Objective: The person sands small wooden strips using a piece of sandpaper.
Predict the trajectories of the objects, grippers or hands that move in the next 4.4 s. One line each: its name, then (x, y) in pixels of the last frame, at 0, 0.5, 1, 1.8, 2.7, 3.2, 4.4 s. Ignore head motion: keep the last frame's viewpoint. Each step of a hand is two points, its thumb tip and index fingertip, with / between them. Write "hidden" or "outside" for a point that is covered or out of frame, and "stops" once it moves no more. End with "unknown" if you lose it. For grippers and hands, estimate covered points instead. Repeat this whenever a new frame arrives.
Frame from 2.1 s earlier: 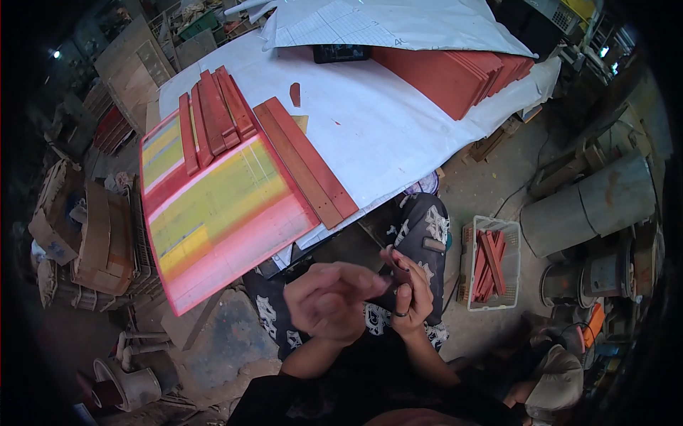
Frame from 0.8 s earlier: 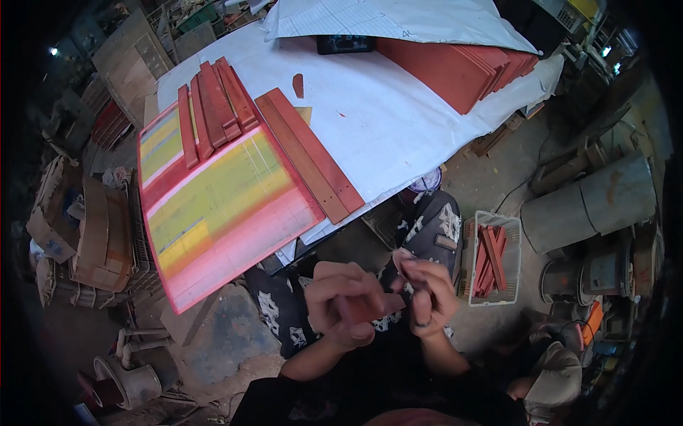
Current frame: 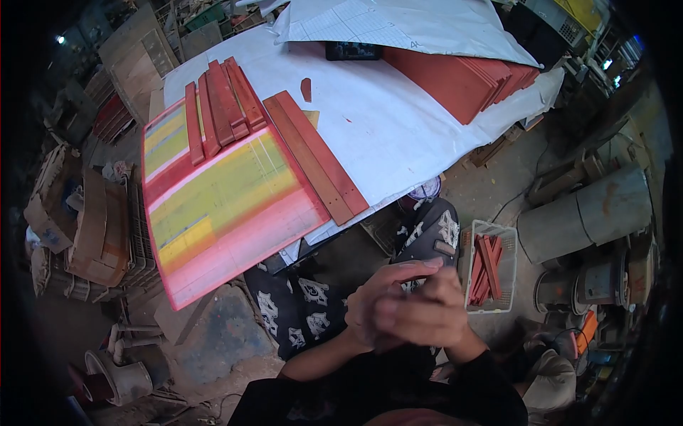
red wooden strip: (395, 295) (393, 295) (397, 295) (396, 289) (385, 281) (374, 295) (378, 285)
small piece of sandpaper: (376, 325) (371, 323) (364, 320) (363, 311) (422, 267) (369, 293) (354, 318)
left hand: (402, 290)/(412, 283) (389, 268)/(426, 254) (404, 297)/(413, 260) (374, 295)/(403, 257) (346, 279)/(335, 253) (323, 347)/(319, 293) (333, 311)/(324, 292)
right hand: (395, 320)/(384, 312) (401, 321)/(380, 312) (398, 318)/(380, 310) (385, 311)/(375, 300) (421, 284)/(421, 268) (372, 311)/(370, 296) (354, 331)/(351, 311)

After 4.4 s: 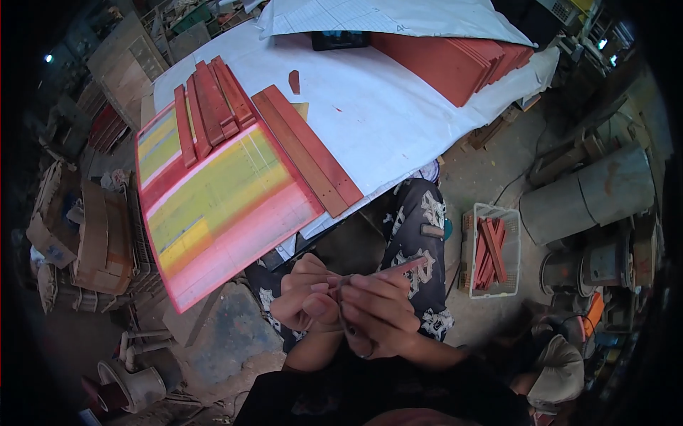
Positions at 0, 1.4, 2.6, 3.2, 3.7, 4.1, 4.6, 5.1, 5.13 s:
red wooden strip: (368, 280) (346, 276) (369, 293) (382, 292) (388, 292) (384, 290) (377, 296) stops
small piece of sandpaper: (348, 314) (420, 270) (413, 268) (384, 301) (408, 283) (406, 282) (378, 307) (376, 308) (388, 297)
left hand: (321, 310)/(313, 290) (378, 260)/(353, 254) (307, 362)/(305, 323) (320, 377)/(336, 341) (332, 382)/(342, 348) (333, 381)/(340, 351) (331, 389)/(338, 355) (329, 383)/(338, 353) (330, 382)/(338, 353)
right hand: (349, 327)/(344, 307) (416, 270)/(418, 250) (408, 283)/(411, 264) (392, 326)/(387, 303) (413, 310)/(407, 290) (412, 311)/(404, 288) (389, 340)/(375, 316) (388, 337)/(374, 310) (396, 324)/(384, 297)

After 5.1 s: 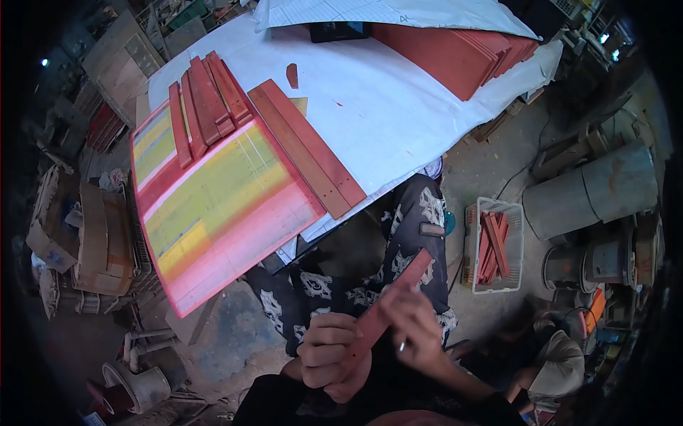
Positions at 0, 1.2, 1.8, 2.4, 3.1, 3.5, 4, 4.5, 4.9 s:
red wooden strip: (382, 312) (353, 284) (358, 282) (364, 286) (373, 278) (372, 277) (394, 276) (398, 277) (396, 284)
small piece of sandpaper: (393, 304) (455, 254) (474, 233) (419, 250) (348, 299) (371, 270) (444, 226) (359, 328) (435, 242)
left hand: (334, 396)/(342, 367) (371, 276)/(363, 267) (341, 297)/(342, 274) (379, 290)/(375, 261) (367, 307)/(363, 269) (366, 303)/(363, 270) (379, 303)/(387, 273) (385, 304)/(380, 288) (378, 308)/(385, 293)
right hand: (401, 330)/(388, 304) (450, 257)/(455, 238) (466, 234)/(475, 217) (419, 267)/(415, 240) (361, 314)/(345, 294) (385, 289)/(377, 270) (449, 241)/(444, 225) (379, 343)/(358, 328) (441, 256)/(435, 244)

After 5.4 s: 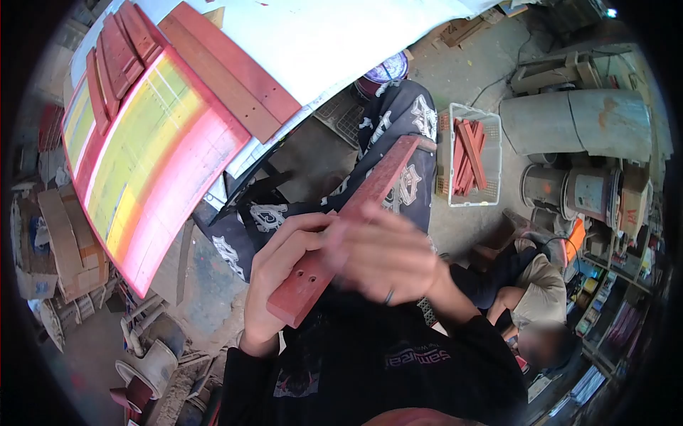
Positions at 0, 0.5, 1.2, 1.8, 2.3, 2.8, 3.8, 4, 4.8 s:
red wooden strip: (350, 218) (346, 221) (359, 229) (291, 266) (204, 293) (227, 235) (200, 270) stops
small piece of sandpaper: (337, 259) (406, 146) (427, 136) (355, 283) (265, 295) (252, 241) (265, 247) (230, 258) (206, 272)
left hand: (328, 259)/(331, 235) (321, 257)/(324, 238) (362, 239)/(376, 210) (294, 305)/(323, 248) (168, 282)/(207, 237) (252, 241)/(185, 176) (165, 274)/(151, 195) (159, 262)/(164, 198) (171, 266)/(184, 193)
right hand: (358, 272)/(341, 258) (416, 168)/(410, 152) (434, 142)/(434, 126) (333, 305)/(314, 238) (274, 334)/(262, 297) (259, 256)/(234, 233) (263, 257)/(248, 222) (244, 277)/(221, 259) (249, 279)/(199, 283)

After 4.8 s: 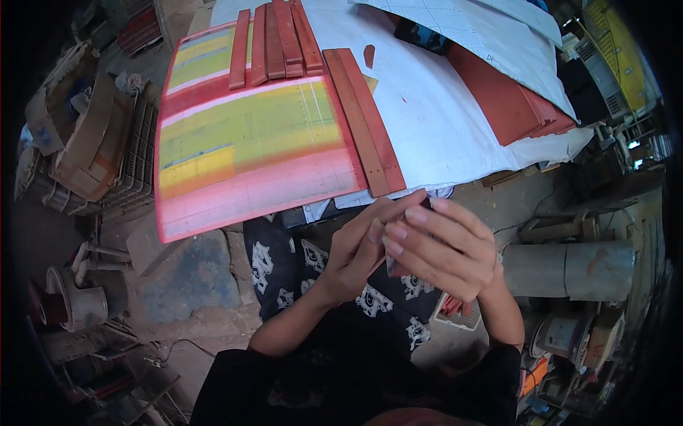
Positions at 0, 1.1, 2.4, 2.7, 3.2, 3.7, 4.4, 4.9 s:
red wooden strip: (384, 240) (395, 251) (392, 249) (362, 262) (417, 273) (441, 270) (458, 260) (465, 269)
small piece of sandpaper: (388, 243) (422, 224) (463, 231) (376, 263) (437, 267) (410, 304) (430, 301) (439, 307)
left hand: (376, 224)/(409, 193) (372, 214)/(431, 213) (396, 261)/(399, 207) (364, 264)/(369, 238) (411, 297)/(404, 259) (390, 317)/(398, 282) (422, 296)/(420, 278) (447, 324)/(439, 300)
right hand: (411, 259)/(394, 244) (428, 250)/(419, 232) (462, 243)/(489, 226) (377, 272)/(370, 256) (442, 276)/(446, 252) (406, 317)/(413, 303) (414, 309)/(430, 286) (429, 322)/(444, 306)

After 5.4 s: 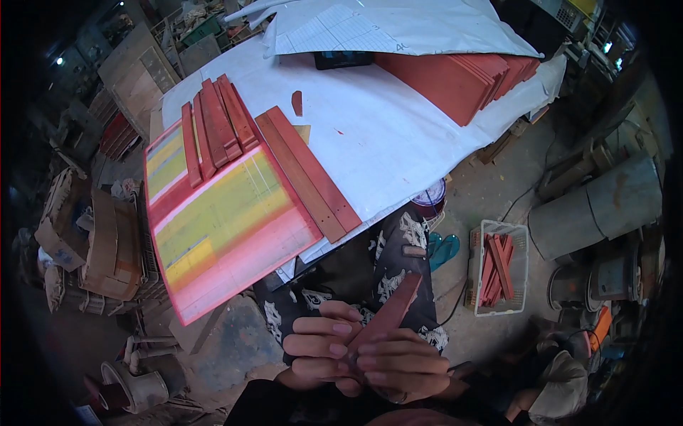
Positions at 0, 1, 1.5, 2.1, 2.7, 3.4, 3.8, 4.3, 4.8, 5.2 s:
red wooden strip: (382, 324) (369, 323) (370, 322) (373, 323) (387, 320) (390, 322) (384, 319) (365, 329) (354, 330) (347, 332)
small piece of sandpaper: (361, 367) (361, 369) (361, 374) (365, 383) (371, 396) hidden hidden (369, 322) (395, 304) (402, 299)
left hand: (346, 402)/(340, 365) (334, 397)/(338, 361) (327, 397)/(333, 370) (319, 405)/(345, 372) (337, 407)/(364, 377) (350, 396)/(357, 378) (348, 396)/(362, 380) (344, 391)/(349, 376) (326, 379)/(326, 361) (322, 363)/(302, 349)
right hand: (372, 379)/(363, 371) (350, 367)/(346, 357) (347, 370)/(342, 359) (352, 377)/(345, 366) (361, 382)/(353, 364) (378, 386)/(360, 352) (382, 377)/(363, 342) (380, 349)/(369, 319) (387, 316)/(390, 296) (388, 316)/(399, 289)

